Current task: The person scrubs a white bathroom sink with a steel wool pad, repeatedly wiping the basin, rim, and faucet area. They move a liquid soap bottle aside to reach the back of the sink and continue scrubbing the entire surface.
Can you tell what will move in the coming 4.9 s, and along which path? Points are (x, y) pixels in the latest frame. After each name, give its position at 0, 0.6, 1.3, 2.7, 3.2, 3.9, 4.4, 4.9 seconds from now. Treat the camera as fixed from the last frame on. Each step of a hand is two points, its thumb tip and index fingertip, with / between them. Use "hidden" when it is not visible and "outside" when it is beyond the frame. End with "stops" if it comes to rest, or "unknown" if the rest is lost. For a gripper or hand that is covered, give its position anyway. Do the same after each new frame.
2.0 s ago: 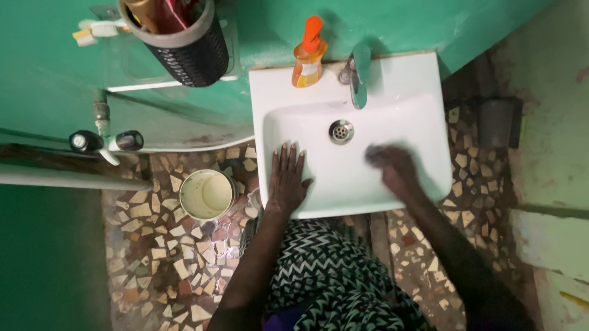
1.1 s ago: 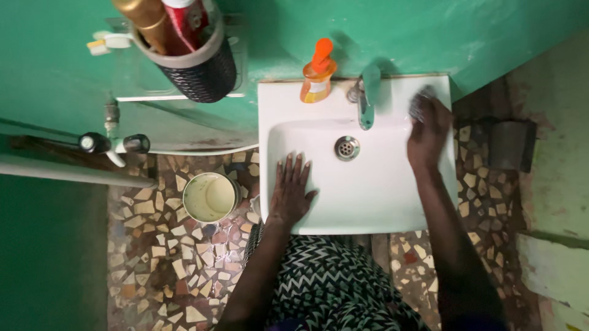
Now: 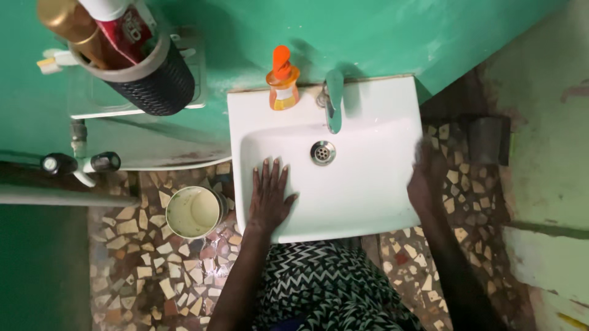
steel wool pad: (423, 150) (351, 99) (308, 111) (404, 84) (435, 186) (367, 195) (369, 197) (339, 215)
left hand: (297, 195)/(285, 165) (297, 193)/(284, 163) (296, 190)/(283, 160) (298, 192)/(285, 161) (299, 191)/(286, 161) (284, 226)/(277, 168) (302, 227)/(296, 202) (270, 208)/(271, 188)
right hand: (414, 162)/(421, 138) (349, 119)/(340, 103) (317, 131)/(309, 114) (392, 99)/(400, 80) (414, 188)/(438, 175) (369, 205)/(372, 194) (370, 205)/(372, 195) (337, 222)/(331, 213)

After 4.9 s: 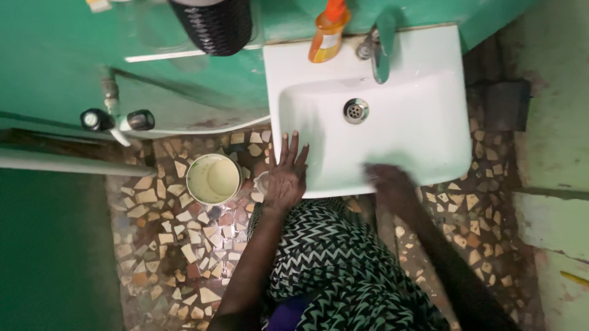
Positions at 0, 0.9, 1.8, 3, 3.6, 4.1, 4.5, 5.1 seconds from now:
steel wool pad: (372, 174) (370, 123) (311, 107) (336, 179) (320, 185) (355, 183) (411, 174) (430, 169)
left hand: (303, 166)/(304, 144) (287, 157)/(279, 131) (288, 160)/(290, 131) (299, 159)/(295, 131) stops
right hand: (370, 181)/(363, 173) (350, 147)/(365, 117) (321, 125)/(308, 105) (346, 196)/(332, 180) (335, 189)/(316, 177) (359, 197)/(346, 179) (404, 183)/(394, 172) (425, 177)/(415, 161)

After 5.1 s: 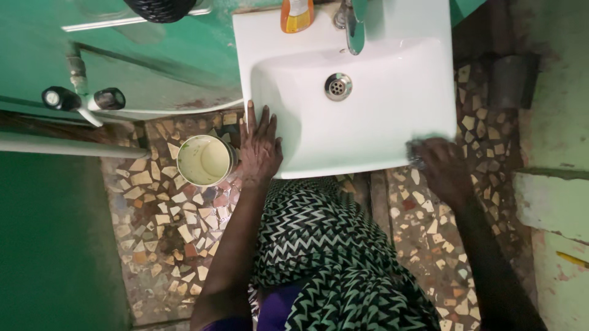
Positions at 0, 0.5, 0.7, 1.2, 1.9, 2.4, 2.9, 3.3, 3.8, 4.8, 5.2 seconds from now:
steel wool pad: (416, 153) (419, 152) (392, 156) (467, 102) (451, 63) (444, 42) (439, 34) (374, 20) (374, 26) (357, 75) (296, 110)
left hand: (278, 142)/(273, 117) (281, 140)/(277, 115) (280, 140)/(276, 115) (279, 139)/(274, 113) (278, 141)/(274, 114) (277, 141)/(270, 111) (282, 142)/(270, 110) (291, 136)/(276, 107) (301, 135)/(284, 105) (288, 133)/(281, 106) (270, 127)/(261, 101)
right hand: (411, 162)/(401, 144) (429, 163)/(422, 145) (400, 170)/(398, 149) (451, 110)/(474, 96) (435, 77)/(457, 60) (435, 62)/(453, 33) (434, 54)/(450, 20) (361, 41)/(361, 11) (366, 50)/(366, 21) (349, 85)/(355, 67) (305, 120)/(290, 104)

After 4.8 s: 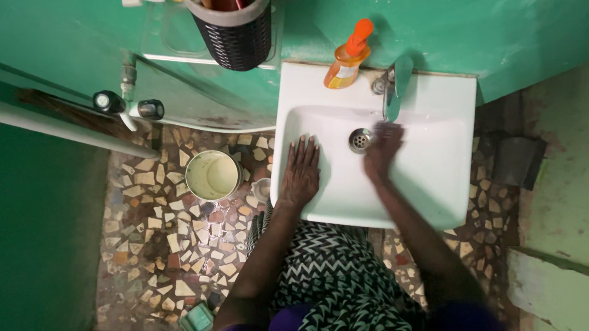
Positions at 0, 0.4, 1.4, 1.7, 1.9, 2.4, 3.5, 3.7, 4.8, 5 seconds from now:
steel wool pad: (385, 131) (326, 150) (267, 133) (264, 104) (268, 144) (396, 159) (386, 184) (351, 189) (320, 148) (369, 169)
left hand: (316, 170)/(316, 145) (303, 162)/(302, 139) (279, 150)/(242, 127) (274, 149)/(241, 127) (279, 151)/(246, 127) (278, 162)/(271, 126) (326, 173)/(318, 143) (324, 173)/(316, 142) (329, 173)/(315, 142) (329, 177)/(318, 146)
right hand: (376, 138)/(384, 124) (332, 161)/(322, 145) (273, 152)/(265, 130) (266, 127)/(262, 104) (270, 170)/(275, 141) (383, 178)/(389, 155) (382, 196)/(375, 183) (355, 200)/(345, 188) (316, 173)/(316, 150) (378, 190)/(359, 169)

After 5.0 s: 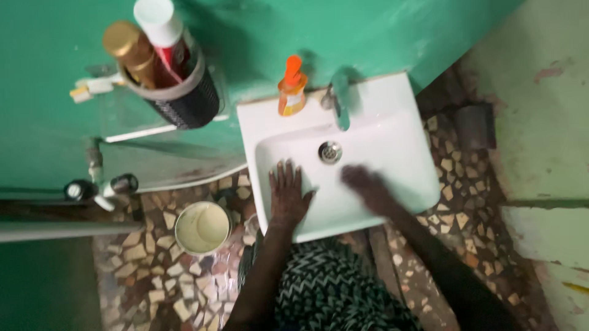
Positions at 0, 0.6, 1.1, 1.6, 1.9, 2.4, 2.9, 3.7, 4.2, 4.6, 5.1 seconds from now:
steel wool pad: (351, 175) (389, 171) (378, 150) (363, 84) (362, 98) (412, 83) (436, 166) (358, 205) (342, 219) (343, 221) (314, 183)
left hand: (315, 193)/(297, 167) (308, 188)/(298, 163) (311, 190)/(300, 164) (312, 190)/(300, 164) (312, 188)/(300, 162) (311, 188)/(300, 162) (310, 187)/(299, 162) (309, 189)/(298, 164) (292, 195)/(289, 177) (272, 197)/(257, 173) (265, 196)/(251, 176)
right hand: (365, 191)/(341, 177) (395, 187)/(385, 181) (379, 168)/(371, 150) (372, 94)/(366, 83) (359, 113)/(356, 92) (404, 92)/(410, 88) (415, 173)/(430, 160) (359, 224)/(359, 206) (347, 231)/(334, 214) (348, 234)/(336, 211) (313, 204)/(310, 182)

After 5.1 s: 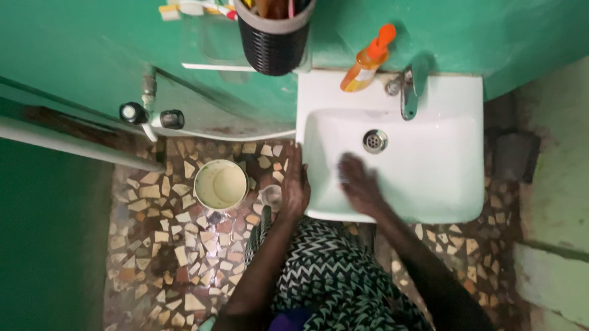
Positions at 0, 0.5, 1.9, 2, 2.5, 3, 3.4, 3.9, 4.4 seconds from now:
steel wool pad: (348, 166) (311, 171) (313, 170) (336, 188) (315, 176) (383, 130) (371, 136) (327, 190) (393, 195)
left hand: (304, 165)/(296, 142) (298, 163)/(288, 144) (305, 164)/(278, 142) (305, 163)/(284, 137) (309, 168)/(289, 140) (308, 169)/(291, 141) (303, 173)/(308, 145) (314, 173)/(315, 155) (316, 167)/(319, 151)
right hand: (343, 187)/(344, 164) (317, 178)/(322, 157) (307, 190)/(312, 159) (338, 203)/(333, 183) (333, 193)/(322, 175) (367, 143)/(377, 124) (378, 150)/(366, 134) (335, 205)/(327, 191) (400, 204)/(396, 194)

